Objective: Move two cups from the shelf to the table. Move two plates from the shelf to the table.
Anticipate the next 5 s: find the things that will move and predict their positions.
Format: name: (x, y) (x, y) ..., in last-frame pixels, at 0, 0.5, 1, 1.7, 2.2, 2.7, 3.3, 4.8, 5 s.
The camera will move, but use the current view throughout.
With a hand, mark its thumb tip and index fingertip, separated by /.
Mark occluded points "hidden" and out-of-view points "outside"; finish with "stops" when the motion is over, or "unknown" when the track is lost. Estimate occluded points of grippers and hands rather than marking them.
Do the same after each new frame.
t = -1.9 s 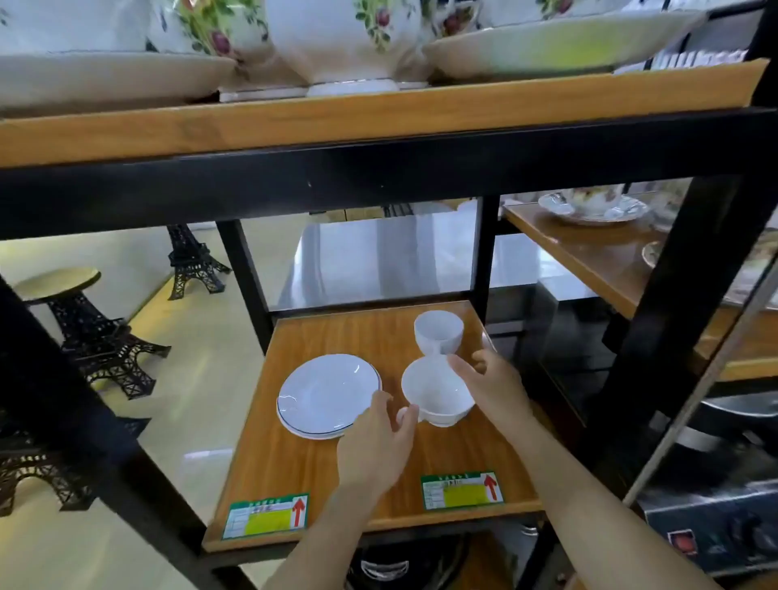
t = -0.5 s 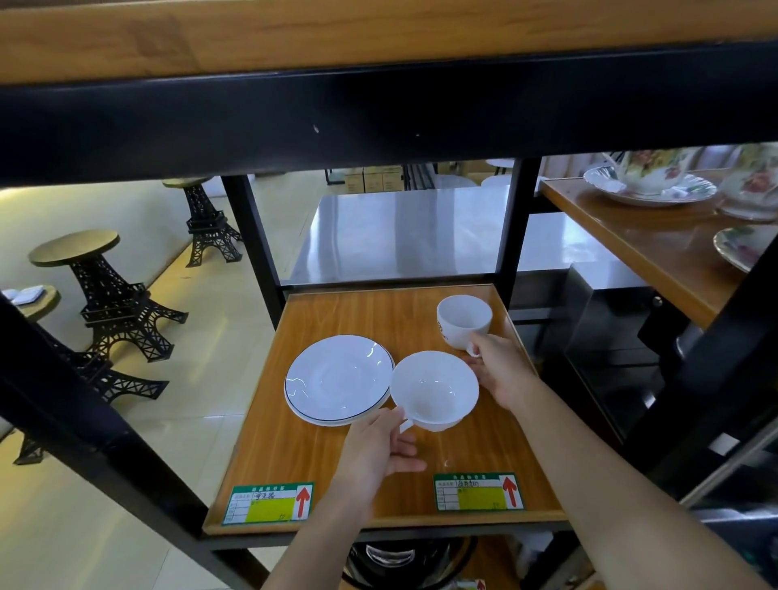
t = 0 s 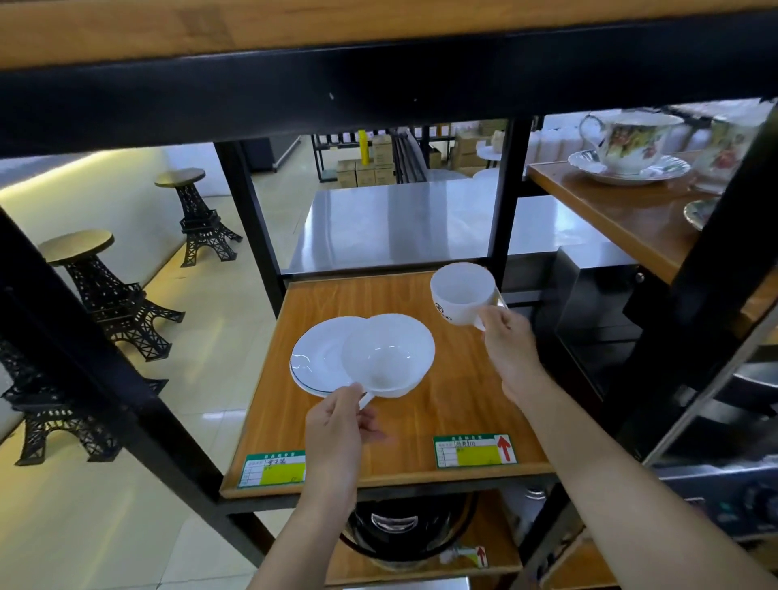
wide white cup: (389, 355) (325, 508) outside hidden hidden hidden hidden hidden hidden
small white cup with logo: (463, 293) (498, 459) hidden hidden hidden hidden hidden hidden hidden
left hand: (355, 383)/(379, 399) (298, 530)/(318, 575) outside unknown
right hand: (481, 307)/(472, 324) (541, 481)/(533, 518) unknown

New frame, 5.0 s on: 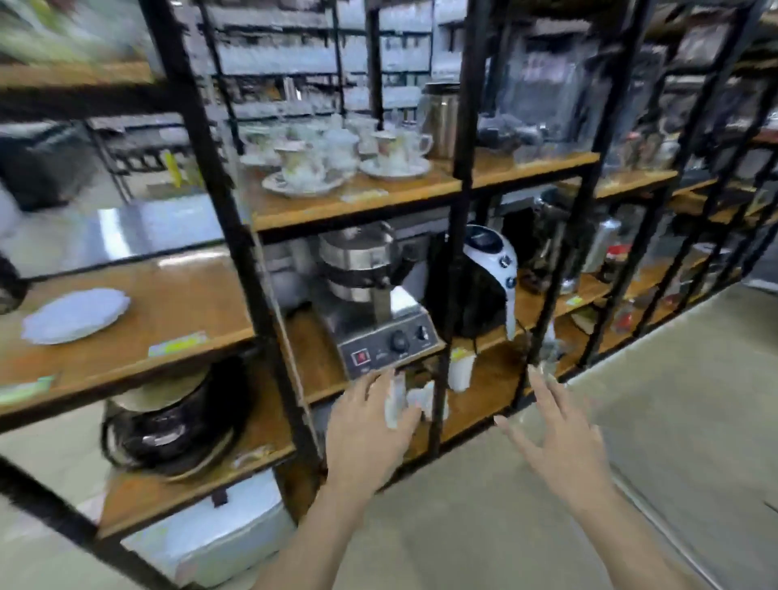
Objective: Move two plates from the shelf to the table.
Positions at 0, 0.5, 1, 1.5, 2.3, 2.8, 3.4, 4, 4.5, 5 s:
white saucer with dark rim: (75, 314) (75, 314) (75, 314) (67, 315) (114, 326) (233, 378) (612, 579) outside outside outside
plain white plate: hidden (74, 319) (74, 319) (77, 325) (122, 335) (238, 385) (605, 584) outside outside outside
left hand: (416, 399)/(393, 375) (137, 337)/(111, 328) (22, 313)/(0, 319) (31, 319)/(37, 331) (74, 329)/(80, 328) (193, 368)/(195, 369) (548, 518)/(551, 514) outside outside outside
right hand: (491, 413)/(524, 368) (167, 355)/(188, 298) (97, 303)/(129, 281) (99, 297)/(114, 309) (149, 315)/(162, 319) (278, 372)/(284, 377) outside outside outside outside

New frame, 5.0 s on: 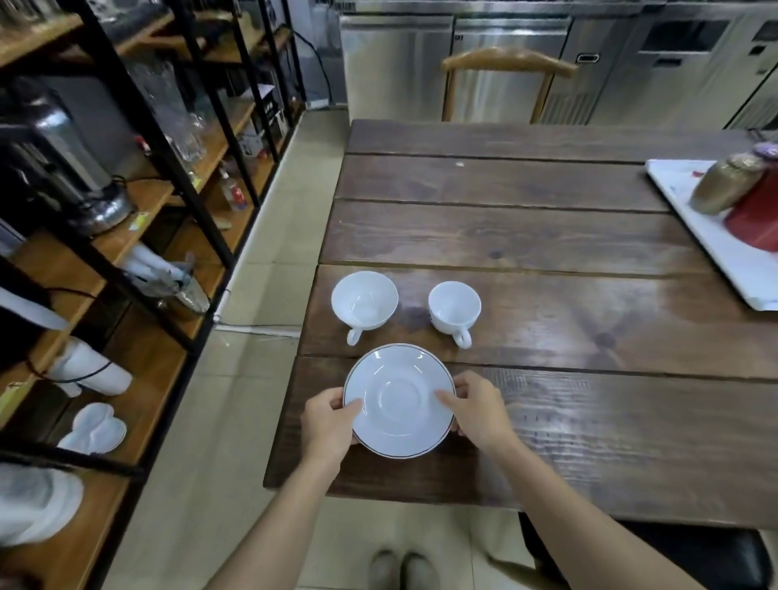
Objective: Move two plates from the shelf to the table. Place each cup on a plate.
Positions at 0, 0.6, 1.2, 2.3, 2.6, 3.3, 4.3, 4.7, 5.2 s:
small white cup with logo: (455, 308) (455, 308) (455, 308) (455, 308) (455, 308) (455, 308) (454, 305) (474, 305) (538, 351)
white saucer with dark rim: (400, 399) (401, 404) (402, 388) (548, 392) (547, 396) stops
left hand: (358, 401)/(360, 394) (362, 403)/(359, 397) (360, 381)/(346, 389) (491, 383)/(493, 385) (489, 389)/(494, 390) (451, 342)/(435, 315) (455, 327)/(436, 293) (476, 329)/(456, 290) (543, 380)/(517, 336)
right hand: (438, 390)/(444, 393) (438, 396)/(446, 398) (446, 382)/(462, 396) (579, 393)/(604, 407) (578, 394)/(595, 409) (520, 327)/(533, 315) (444, 330)/(464, 290) (465, 331)/(486, 292) (524, 378)/(551, 340)

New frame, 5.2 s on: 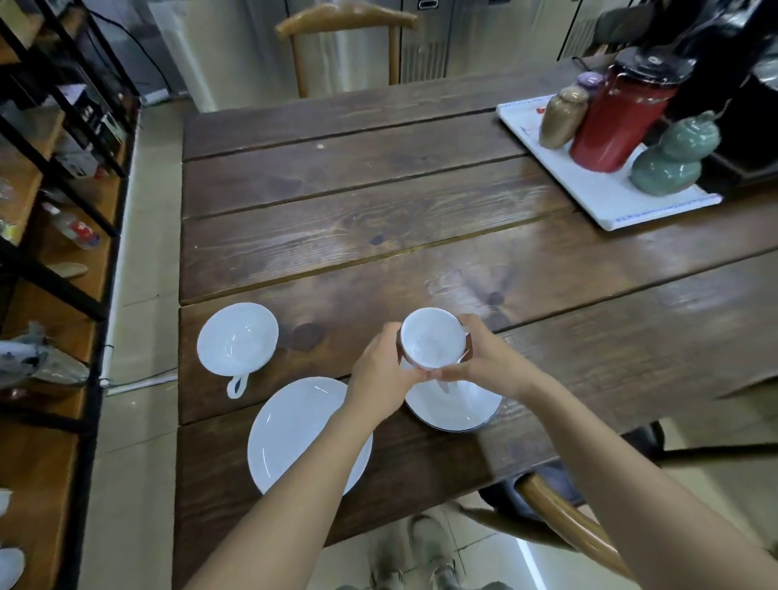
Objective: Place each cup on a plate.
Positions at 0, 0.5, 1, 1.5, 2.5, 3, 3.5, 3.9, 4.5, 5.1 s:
wide white cup: (238, 341) (238, 341) (238, 341) (238, 341) (266, 369) (295, 431) (294, 439) (290, 442) (315, 425) (315, 425)
small white cup with logo: (433, 339) (456, 363) (460, 367) (442, 371) (442, 371) (442, 371) (442, 371) (442, 371) (442, 371) (460, 370)
left hand: (444, 369)/(411, 329) (461, 392)/(429, 347) (444, 393)/(423, 347) (218, 335)/(185, 335) (231, 358)/(232, 381) (267, 409)/(262, 441) (267, 418)/(261, 438) (268, 414)/(263, 440) (340, 347)/(337, 360) (437, 348)/(435, 370)
right hand: (425, 374)/(443, 323) (447, 396)/(463, 346) (451, 386)/(464, 331) (310, 356)/(316, 306) (280, 355)/(299, 338) (313, 403)/(323, 388) (312, 408)/(322, 391) (307, 406)/(328, 396) (416, 313)/(426, 334) (464, 333)/(465, 347)

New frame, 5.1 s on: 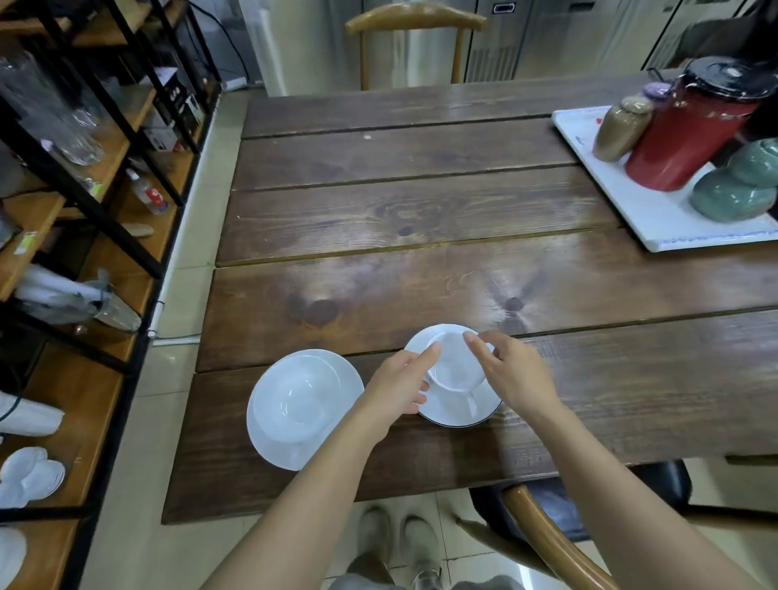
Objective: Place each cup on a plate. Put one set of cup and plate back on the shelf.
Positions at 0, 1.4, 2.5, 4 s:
small white cup with logo: (456, 362) (174, 449) hidden hidden
white saucer with dark rim: (452, 380) (209, 465) hidden hidden
left hand: (437, 338)/(434, 361) (167, 425)/(166, 430) unknown
right hand: (470, 329)/(471, 345) (231, 370)/(283, 366) unknown

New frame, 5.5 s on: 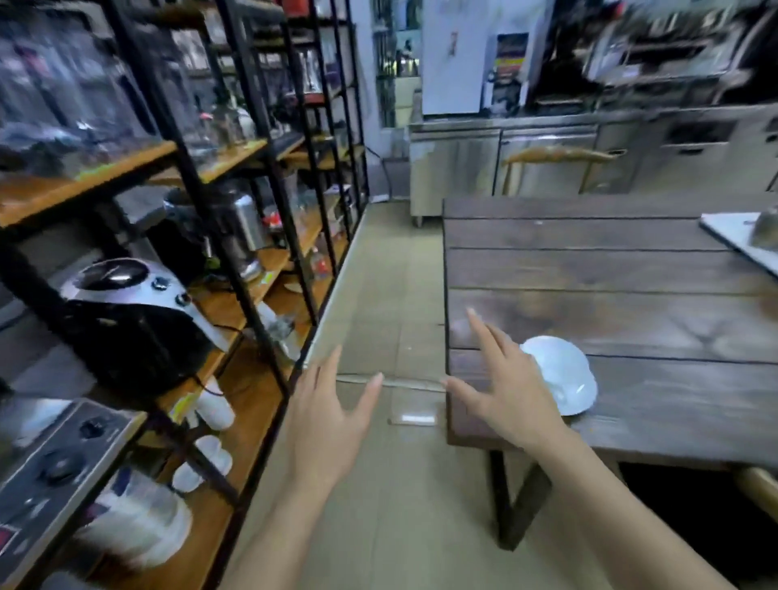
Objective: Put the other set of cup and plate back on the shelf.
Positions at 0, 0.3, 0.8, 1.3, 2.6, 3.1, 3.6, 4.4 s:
wide white cup: (554, 370) (554, 370) (554, 366) (541, 345) outside outside outside outside
plain white plate: (560, 383) (560, 383) (569, 365) (565, 347) outside outside outside outside
left hand: (384, 374)/(339, 343) (495, 327)/(452, 310) (537, 352)/(515, 366) (522, 344)/(506, 351) unknown
right hand: (441, 377)/(465, 305) (548, 334)/(577, 294) (575, 350)/(575, 369) (560, 331)/(562, 336) outside outside outside outside

